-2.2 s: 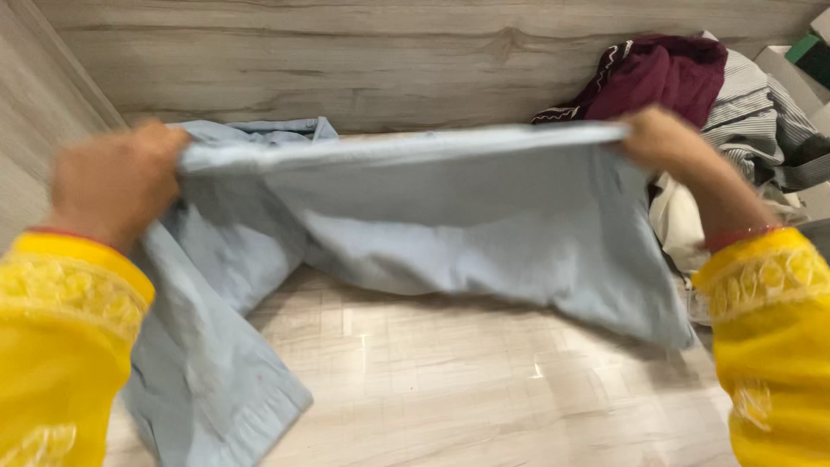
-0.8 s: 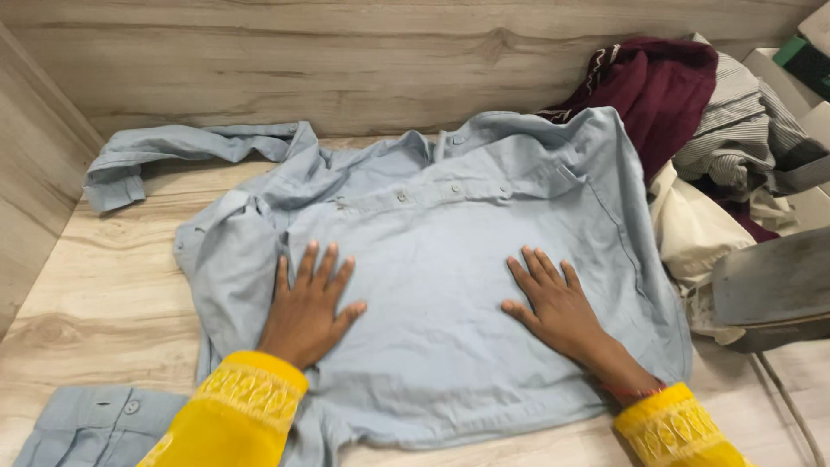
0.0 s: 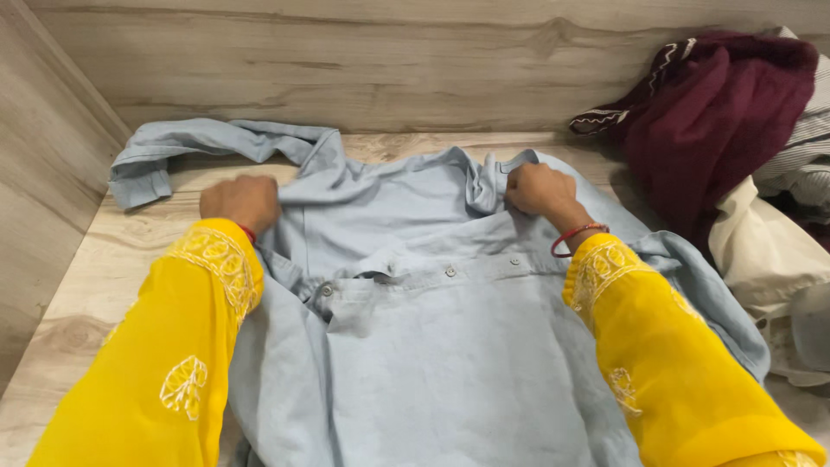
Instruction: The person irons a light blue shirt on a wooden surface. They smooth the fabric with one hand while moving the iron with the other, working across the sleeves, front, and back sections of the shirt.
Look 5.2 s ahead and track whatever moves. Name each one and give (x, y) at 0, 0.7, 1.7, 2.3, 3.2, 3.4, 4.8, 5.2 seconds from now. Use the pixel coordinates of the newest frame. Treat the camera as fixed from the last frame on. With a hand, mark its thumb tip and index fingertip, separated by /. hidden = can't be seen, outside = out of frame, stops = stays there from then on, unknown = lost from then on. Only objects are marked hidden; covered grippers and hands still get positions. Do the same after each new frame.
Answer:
light blue button-up shirt: (428, 318) (419, 292) (425, 304) (420, 304) (419, 307) stops
dark gray iron with white handle: (813, 331) (813, 331) (813, 331) (813, 331) (813, 331) (813, 331) (731, 358) (603, 357)
left hand: (265, 197)/(263, 193) (303, 271)/(283, 237) (412, 270)/(397, 230) (366, 279)/(354, 237) (484, 310)/(467, 262) (484, 309)/(468, 259) (596, 321)/(583, 291) (499, 286)/(506, 279)
right hand: (508, 195)/(507, 190) (516, 246)/(530, 206) (409, 240)/(409, 224) (653, 219)/(656, 199) (593, 230)/(615, 201) (536, 351)/(539, 293) (796, 337)/(829, 339) (623, 319)/(625, 320)

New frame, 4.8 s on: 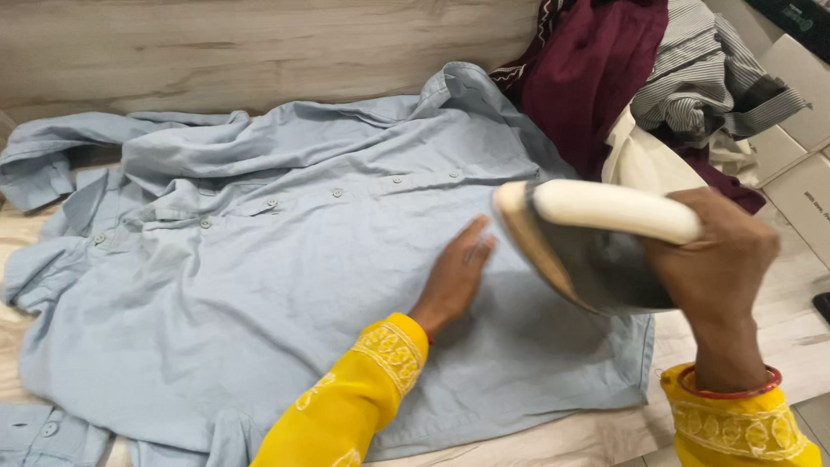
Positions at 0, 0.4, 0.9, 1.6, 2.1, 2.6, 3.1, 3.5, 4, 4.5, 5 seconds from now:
dark gray iron with white handle: (603, 249) (505, 268) (509, 327) (500, 276) (441, 317) (469, 277) (482, 326) (452, 336) (528, 328) (554, 312) (549, 207)
left hand: (494, 237)/(487, 215) (412, 221)/(422, 216) (424, 244)/(425, 211) (365, 293)/(362, 249) (361, 285)/(364, 249) (362, 284)/(362, 245) (353, 294)/(361, 250) (355, 290)/(362, 246) (357, 292)/(365, 250) (441, 303)/(443, 262) (441, 298)/(444, 257)
right hand: (644, 219)/(667, 215) (515, 231)/(513, 229) (509, 312)/(510, 305) (507, 272)/(494, 238) (435, 325)/(414, 281) (450, 258)/(443, 221) (493, 338)/(460, 298) (455, 366)/(420, 327) (540, 348)/(506, 309) (549, 309)/(543, 270) (537, 174)/(544, 152)

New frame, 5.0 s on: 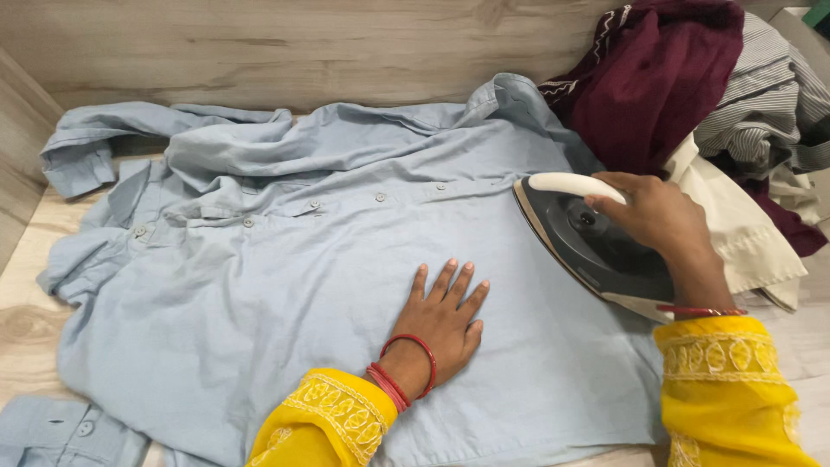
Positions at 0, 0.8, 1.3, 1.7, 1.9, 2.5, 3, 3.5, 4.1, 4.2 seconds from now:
dark gray iron with white handle: (599, 240) (622, 250) (621, 227) (629, 317) (607, 243) (575, 266) (543, 285) (551, 229) (522, 267) (511, 276)
left hand: (478, 325)/(484, 282) (476, 329)/(482, 283) (476, 328)/(482, 283) (476, 326)/(481, 280) (474, 326)/(480, 281) (446, 299)/(448, 261) (433, 280)/(436, 245) (437, 286)/(441, 256) (423, 266)/(425, 234) (409, 256)/(418, 232)
right hand: (589, 204)/(597, 181) (615, 225)/(617, 199) (615, 194)/(623, 172) (638, 319)/(611, 277) (601, 222)/(597, 196) (571, 257)/(561, 224) (552, 285)/(529, 246) (535, 199)/(543, 172) (510, 252)/(509, 221) (504, 272)/(494, 236)

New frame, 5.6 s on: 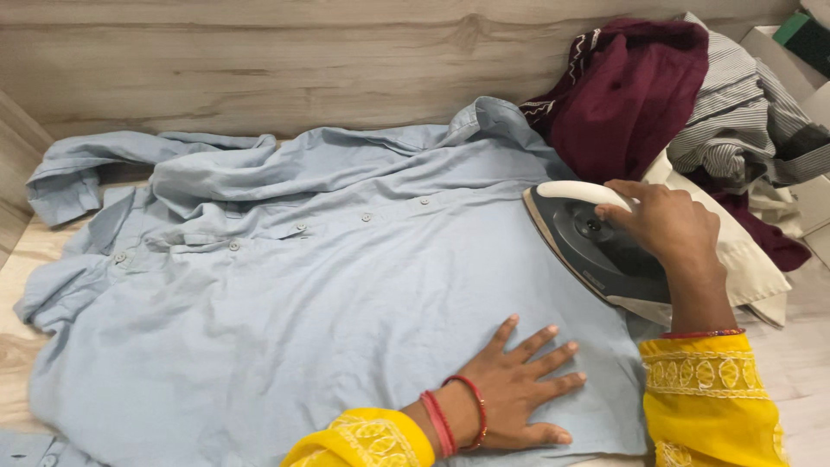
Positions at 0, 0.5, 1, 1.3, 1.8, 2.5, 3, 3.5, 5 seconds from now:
dark gray iron with white handle: (600, 244) (636, 242) (572, 252) (491, 294) (468, 250) (466, 279) (446, 279) (405, 264) (439, 294)
left hand: (568, 441)/(580, 375) (640, 405)/(642, 345) outside/(641, 441) (406, 287)/(400, 243) (394, 285)/(382, 239) (395, 284)/(377, 237) (385, 280)/(360, 226) (341, 264)/(329, 216) (342, 256)/(332, 227)
right hand: (598, 214)/(615, 186) (635, 204)/(657, 174) (560, 221)/(568, 182) (476, 261)/(472, 228) (448, 213)/(453, 185) (451, 245)/(453, 211) (423, 251)/(425, 217) (377, 233)/(379, 200) (417, 274)/(403, 239)

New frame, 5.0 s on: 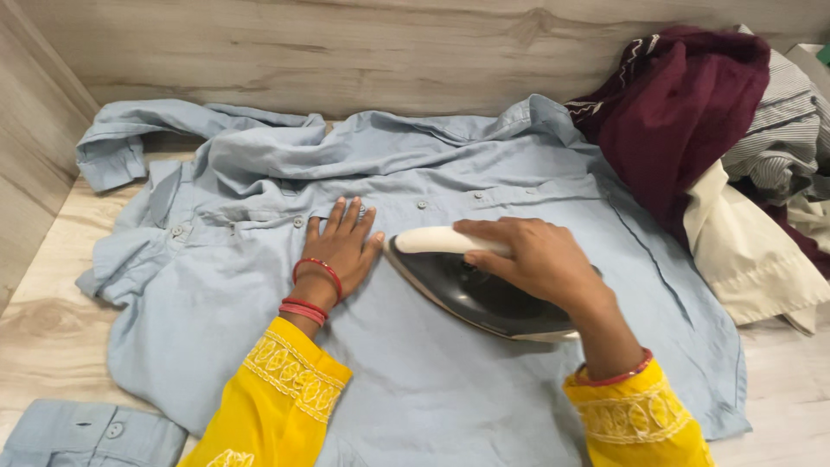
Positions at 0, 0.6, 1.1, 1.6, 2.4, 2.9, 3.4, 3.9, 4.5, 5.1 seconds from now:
light blue button-up shirt: (402, 278) (402, 278) (402, 278) (415, 255) (463, 272) (445, 284) (471, 257) (454, 247) (462, 257) (462, 257)
dark gray iron with white handle: (486, 280) (583, 340) (642, 249) (671, 241) (691, 240) (497, 284) (527, 304) (524, 315) (550, 248) (529, 250)
left hand: (378, 239)/(370, 209) (373, 241)/(370, 210) (539, 350)/(541, 288) (592, 297)/(584, 245) (522, 387)/(533, 333) outside/(462, 463) (432, 252)/(429, 226) (474, 213)/(480, 191) (428, 256)/(430, 218) (423, 248)/(423, 211)
right hand: (467, 259)/(454, 224) (608, 352)/(568, 313) (645, 228)/(644, 194) (680, 212)/(684, 184) (689, 219)/(700, 162) (478, 268)/(465, 228) (545, 308)/(500, 269) (553, 326)/(501, 292) (528, 214)/(538, 188) (505, 225)/(512, 193)

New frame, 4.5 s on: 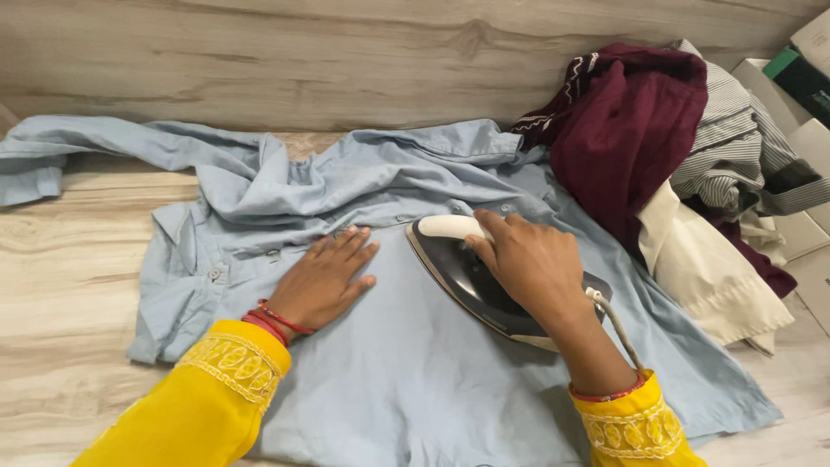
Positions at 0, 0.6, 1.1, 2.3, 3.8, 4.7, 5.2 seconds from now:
light blue button-up shirt: (415, 279) (415, 279) (415, 279) (415, 279) (410, 260) (456, 270) (459, 275)
dark gray iron with white handle: (495, 276) (473, 280) (439, 278) (491, 263) (630, 281) (436, 290) (453, 274)
left hand: (375, 286)/(377, 245) (368, 278)/(369, 239) (345, 246)/(353, 220) (362, 283)/(367, 251) (580, 315)/(572, 257) outside outside
right hand: (470, 242)/(482, 214) (447, 255)/(455, 221) (398, 259)/(406, 221) (463, 233)/(476, 199) (619, 271)/(638, 214) (427, 281)/(413, 229) (438, 253)/(437, 212)

